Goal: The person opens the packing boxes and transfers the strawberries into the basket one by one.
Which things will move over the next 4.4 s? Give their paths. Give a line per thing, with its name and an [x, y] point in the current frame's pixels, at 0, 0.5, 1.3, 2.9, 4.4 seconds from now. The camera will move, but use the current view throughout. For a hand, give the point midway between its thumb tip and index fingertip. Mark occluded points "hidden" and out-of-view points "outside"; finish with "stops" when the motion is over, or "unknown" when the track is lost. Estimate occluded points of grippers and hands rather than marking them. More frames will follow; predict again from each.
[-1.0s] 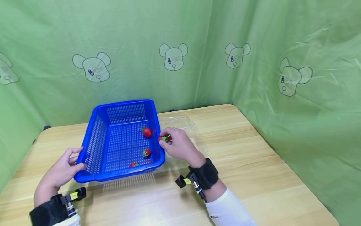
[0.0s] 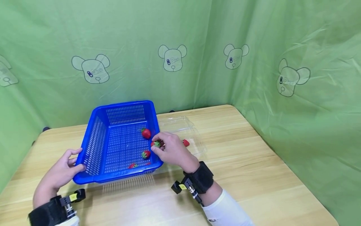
red strawberry: [155, 145] [154, 147] [134, 148] stops
right hand: [162, 145] [160, 146] [160, 147] [178, 136] [186, 139]

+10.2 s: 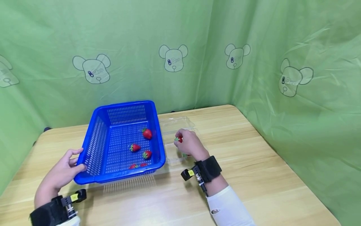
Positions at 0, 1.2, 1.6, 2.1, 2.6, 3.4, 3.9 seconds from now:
red strawberry: [179, 139] [178, 139] [177, 139] [177, 138] [169, 150] [175, 147] [175, 145]
right hand: [184, 139] [182, 139] [182, 138] [181, 138] [181, 138] [182, 151] [181, 147]

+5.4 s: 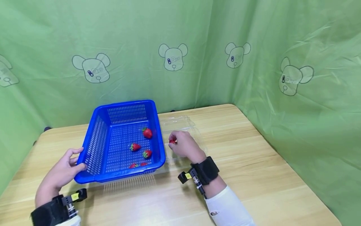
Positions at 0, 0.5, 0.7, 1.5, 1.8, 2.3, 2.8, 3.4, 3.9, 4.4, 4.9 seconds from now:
red strawberry: [173, 142] [173, 141] [173, 141] [172, 140] [172, 140] [171, 141] [169, 141] [167, 142] [164, 142] [158, 144] [152, 148]
right hand: [179, 143] [178, 142] [178, 142] [177, 141] [177, 141] [176, 141] [174, 142] [171, 143] [169, 144] [163, 145] [158, 149]

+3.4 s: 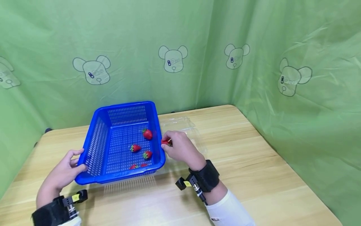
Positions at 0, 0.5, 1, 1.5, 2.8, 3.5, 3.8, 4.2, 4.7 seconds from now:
red strawberry: [166, 143] [164, 143] [158, 145] [152, 149] hidden [151, 162] stops
right hand: [171, 143] [169, 144] [163, 146] [158, 150] [153, 155] [160, 148] [165, 144] [170, 138] [177, 138]

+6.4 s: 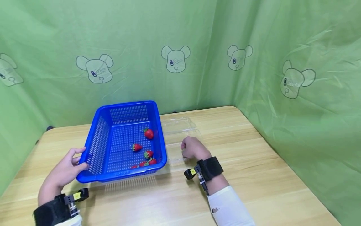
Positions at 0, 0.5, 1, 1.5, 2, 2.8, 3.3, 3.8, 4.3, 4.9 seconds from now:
red strawberry: hidden [184, 145] [183, 145] [183, 143] [181, 143] [180, 142] [180, 141] stops
right hand: [194, 153] [190, 148] [188, 146] [187, 145] [185, 144] [184, 142] [183, 141] [182, 141] stops

